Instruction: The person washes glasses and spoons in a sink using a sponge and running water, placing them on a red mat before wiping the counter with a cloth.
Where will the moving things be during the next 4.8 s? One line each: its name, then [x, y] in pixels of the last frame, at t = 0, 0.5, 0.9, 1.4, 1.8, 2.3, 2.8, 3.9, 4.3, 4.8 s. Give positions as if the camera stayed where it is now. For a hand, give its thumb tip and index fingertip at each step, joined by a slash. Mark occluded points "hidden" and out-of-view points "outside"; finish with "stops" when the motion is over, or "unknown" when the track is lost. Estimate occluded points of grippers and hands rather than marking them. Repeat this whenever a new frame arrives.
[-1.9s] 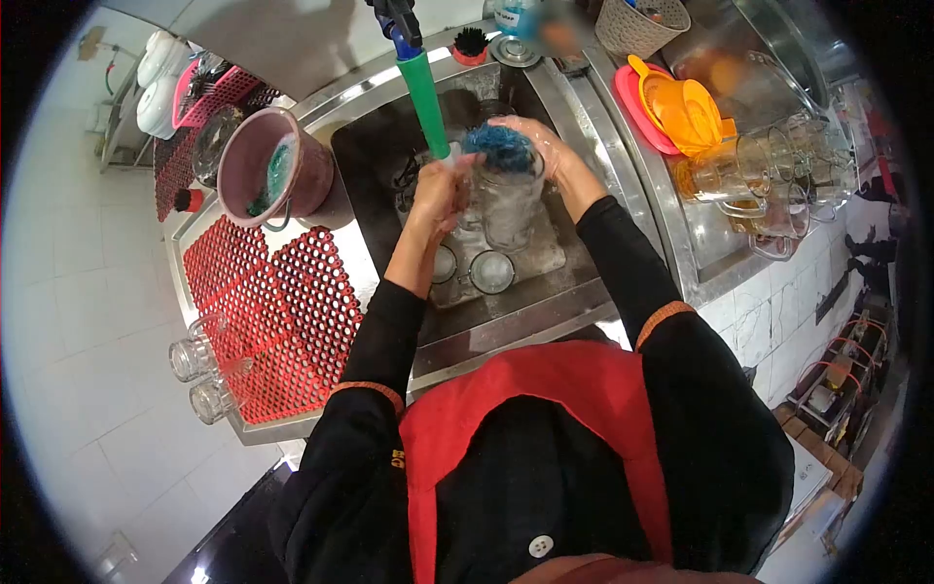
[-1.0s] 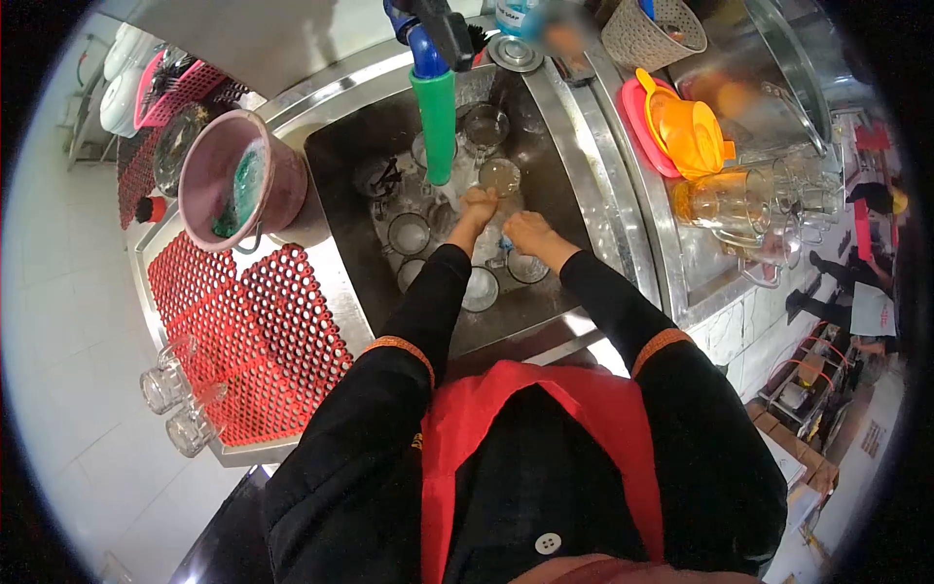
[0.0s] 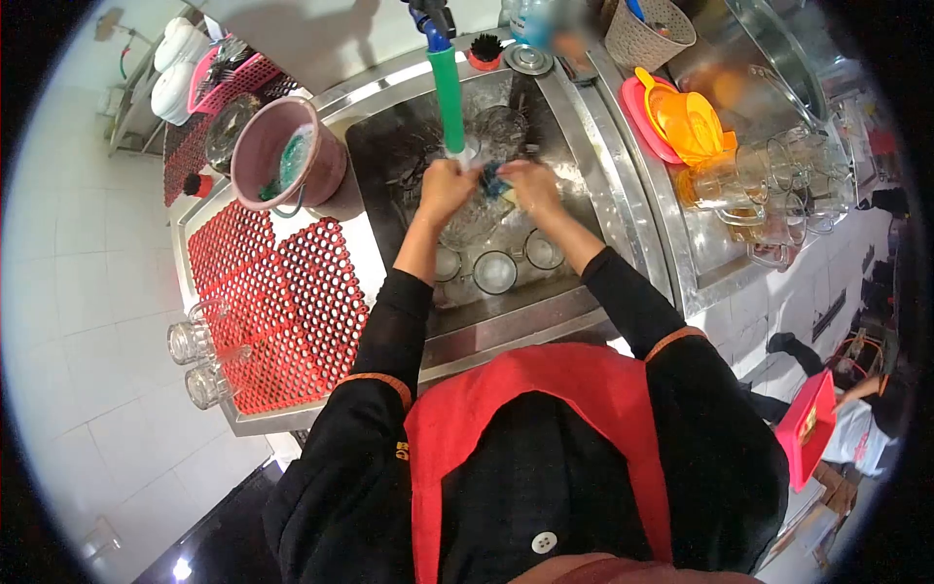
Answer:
blue and yellow scrub sponge: [496, 181] [493, 168] [490, 154] [511, 150] [523, 148] hidden hidden [273, 138] [325, 138] [295, 109]
clear glass mug with handle: [473, 213] [471, 213] [483, 189] [501, 185] [488, 171] [527, 215] [514, 207] hidden hidden hidden
clear glass mug with handle: [501, 130] [501, 130] [501, 130] [501, 130] [501, 130] [495, 144] [489, 161] [458, 192] [437, 222] [462, 233]
left hand: [476, 174]/[468, 178] [486, 188]/[473, 189] [452, 160]/[466, 164] [459, 141]/[460, 156] [474, 171]/[472, 167] [519, 221]/[514, 204] [479, 164]/[477, 168] [465, 223]/[464, 206] [426, 232]/[425, 210] [414, 197]/[419, 201]
right hand: [516, 172]/[507, 173] [442, 212]/[439, 202] [473, 174]/[480, 164] [510, 160]/[491, 167] [523, 155]/[525, 144] [508, 149]/[511, 150] [501, 181]/[491, 170] [243, 162]/[231, 153] [306, 160]/[300, 156] [231, 114]/[243, 115]

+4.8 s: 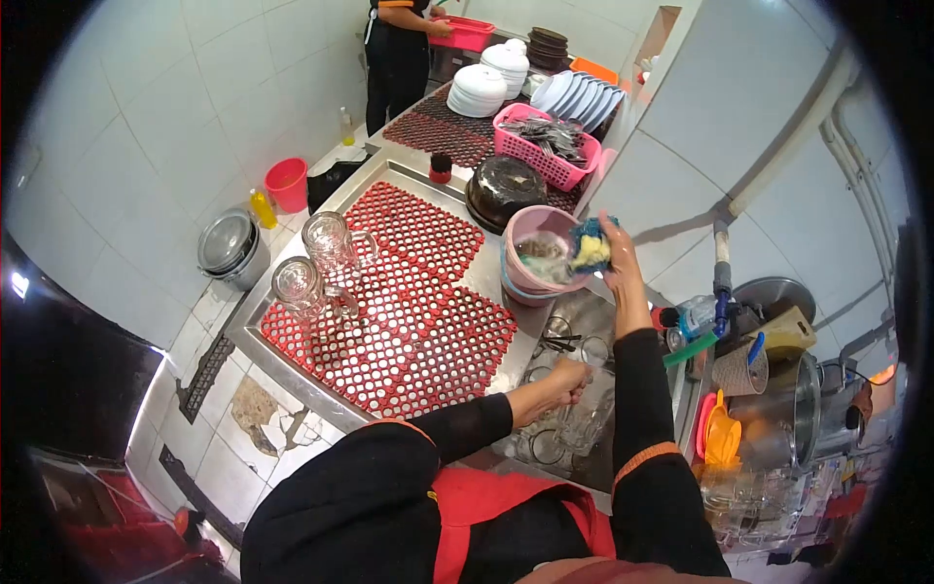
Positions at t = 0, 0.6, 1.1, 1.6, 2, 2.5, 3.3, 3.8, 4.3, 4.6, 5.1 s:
blue and yellow scrub sponge: [590, 245] [591, 399] [599, 399] [606, 398] [611, 397] [618, 396] [605, 291] [535, 249] stops
clear glass mug with handle: [587, 409] [581, 412] [605, 422] [617, 420] [618, 407] [629, 434] [610, 410] [600, 397] [616, 388] [615, 380] [607, 389]
left hand: [590, 366]/[592, 371] [588, 383]/[598, 383] [616, 412]/[618, 410] [619, 398]/[619, 399] [608, 378]/[613, 375] [624, 389]/[629, 389] [637, 383]/[641, 364] [605, 374]/[609, 373] [596, 370]/[602, 369] [598, 363]/[605, 362] [605, 368]/[612, 369]
right hand: [601, 217]/[595, 222] [605, 420]/[604, 413] [579, 408]/[580, 404] [591, 392]/[587, 392] [642, 400]/[645, 398] [650, 392]/[637, 386] [616, 298]/[624, 287] [613, 336]/[613, 328] [628, 372]/[627, 376] [631, 387]/[635, 384] [621, 395]/[621, 390]

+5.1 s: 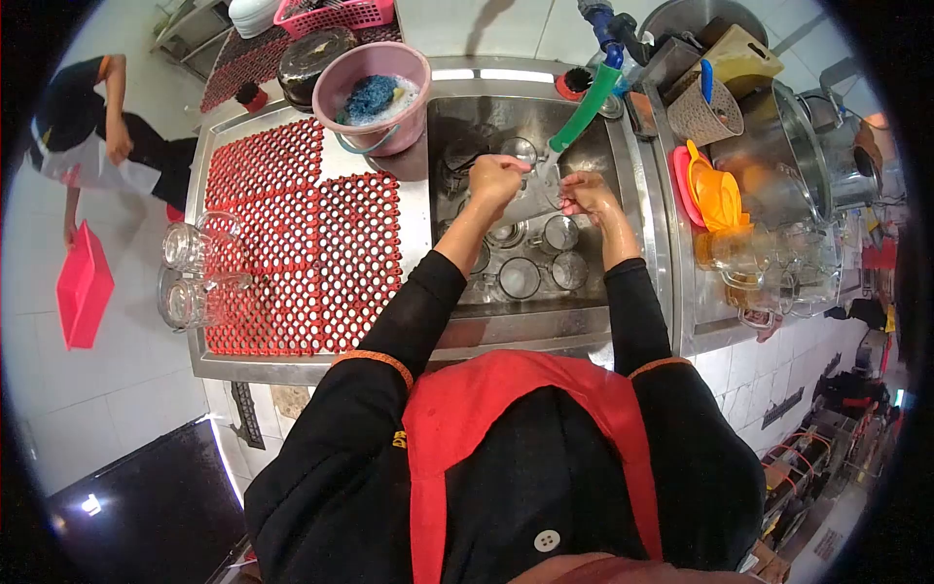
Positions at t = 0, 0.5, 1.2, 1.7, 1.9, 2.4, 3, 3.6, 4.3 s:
clear glass mug with handle: [531, 193] [496, 183] [543, 173] [524, 156] [525, 162] [517, 161] [532, 193] [539, 169] [525, 172]
left hand: [515, 171]/[526, 168] [574, 224]/[570, 210] [515, 178]/[508, 175] [530, 143]/[513, 140] [523, 145]/[529, 149] [511, 142]/[519, 145] [511, 150]/[548, 161] [507, 159]/[515, 158] [511, 164]/[491, 145]
right hand: [562, 190]/[560, 184] [538, 205]/[528, 194] [566, 160]/[566, 154] [532, 186]/[525, 175] [537, 152]/[525, 155] [552, 162]/[548, 159] [531, 170]/[520, 165] [577, 170]/[575, 154] [559, 179]/[552, 172]

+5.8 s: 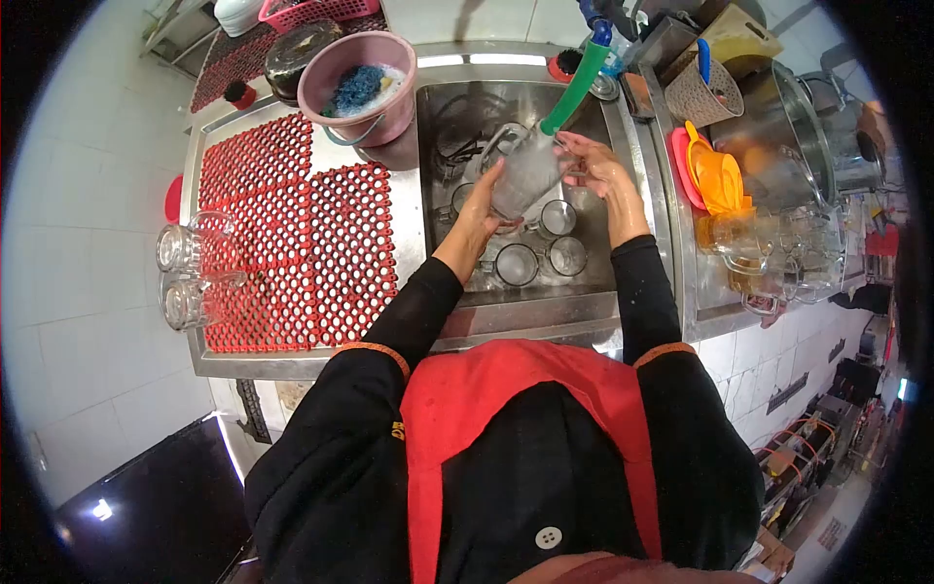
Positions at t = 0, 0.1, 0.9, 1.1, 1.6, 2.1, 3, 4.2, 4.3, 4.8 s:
clear glass mug with handle: [558, 219] [558, 219] [558, 219] [540, 212] [539, 203] [500, 155] [524, 169] [511, 144] [528, 160] [530, 157]
clear glass mug with handle: [527, 174] [525, 172] [432, 150] [272, 139] [195, 193] [192, 200] stops
left hand: [497, 159]/[514, 168] [496, 160]/[507, 167] [428, 154]/[376, 128] [264, 141]/[217, 131] [190, 172]/[166, 164] [244, 163]/[216, 135] [498, 170]/[509, 176] [505, 126]/[520, 133] [506, 124]/[537, 134] [507, 124]/[542, 121]
right hand: [569, 142]/[557, 137] [567, 141]/[556, 134] [520, 160]/[512, 156] [533, 218]/[541, 185] [547, 219]/[553, 185] [529, 163]/[532, 120] [526, 167]/[526, 167] [546, 147]/[538, 146] [528, 148]/[518, 140] [556, 122]/[548, 110]

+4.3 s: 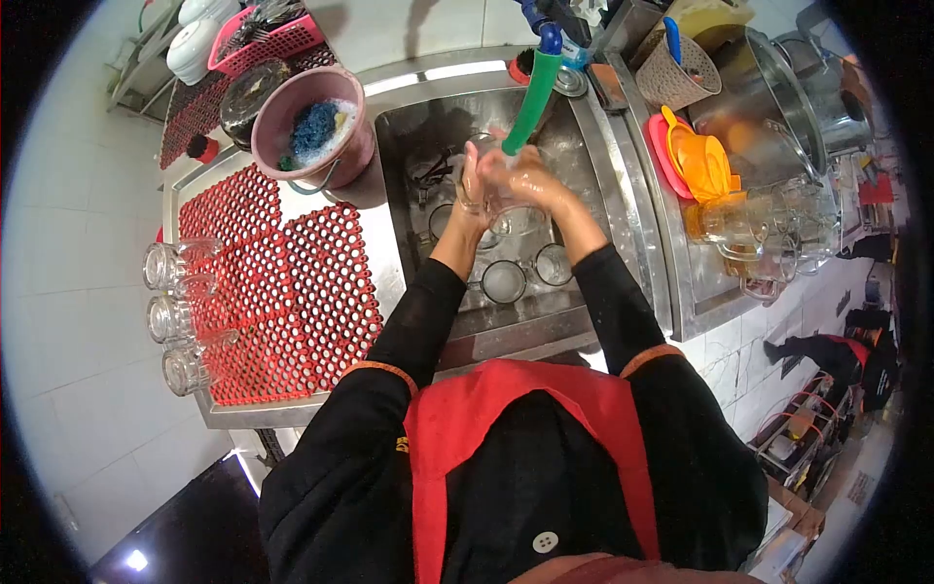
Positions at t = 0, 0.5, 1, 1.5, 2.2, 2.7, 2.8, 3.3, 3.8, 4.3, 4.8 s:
clear glass mug with handle: [553, 264] [553, 264] [553, 264] [553, 264] [549, 265] [525, 223] [516, 208] [467, 193] [463, 208] [501, 171] [486, 163]
clear glass mug with handle: [496, 182] [497, 179] [508, 170] [489, 175] [199, 231] [177, 221] stops
left hand: [468, 145]/[503, 149] [469, 145]/[506, 136] [479, 157]/[509, 165] [468, 175]/[453, 160] [212, 218]/[166, 202] [178, 195]/[158, 192] [179, 198]/[162, 194] [430, 233]/[393, 167] [450, 220]/[421, 208] [479, 135]/[502, 136] [480, 143]/[487, 142]
right hand: [495, 168]/[484, 160] [521, 135]/[512, 121] [539, 136]/[530, 142] [546, 150]/[521, 152] [546, 287]/[543, 241] [530, 249]/[528, 199] [523, 231]/[519, 180] [518, 177]/[500, 168] [499, 182]/[491, 188] [520, 206]/[509, 194] [490, 145]/[482, 151]

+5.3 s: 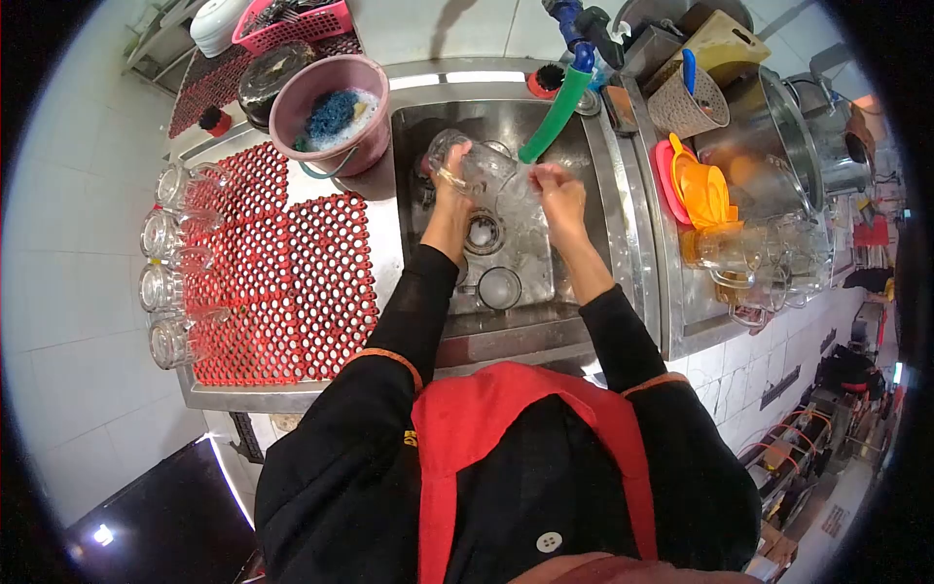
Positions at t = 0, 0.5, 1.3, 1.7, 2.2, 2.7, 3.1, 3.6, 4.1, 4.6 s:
clear glass mug with handle: [470, 164] [503, 179] [528, 188] [500, 189] [366, 215] [206, 190] [215, 182] [215, 174] stops
clear glass mug with handle: [499, 288] [499, 288] [499, 288] [499, 288] [499, 288] [501, 281] [520, 211] [483, 205] [488, 209] [517, 176]
left hand: [469, 146]/[471, 146] [468, 149]/[512, 150] [495, 173]/[521, 184] [470, 183]/[462, 174] [371, 210]/[322, 169] [222, 172]/[195, 145] [222, 160]/[200, 127] [475, 235]/[441, 175] [465, 216]/[459, 207] [490, 140]/[506, 140]
right hand: [528, 170]/[522, 171] [493, 194]/[487, 159] [568, 155]/[557, 152] [552, 170]/[533, 176] [471, 234]/[470, 231] [497, 309]/[492, 258] [518, 234]/[529, 184] [544, 188]/[514, 179] [520, 185]/[515, 191] [523, 212]/[516, 194]

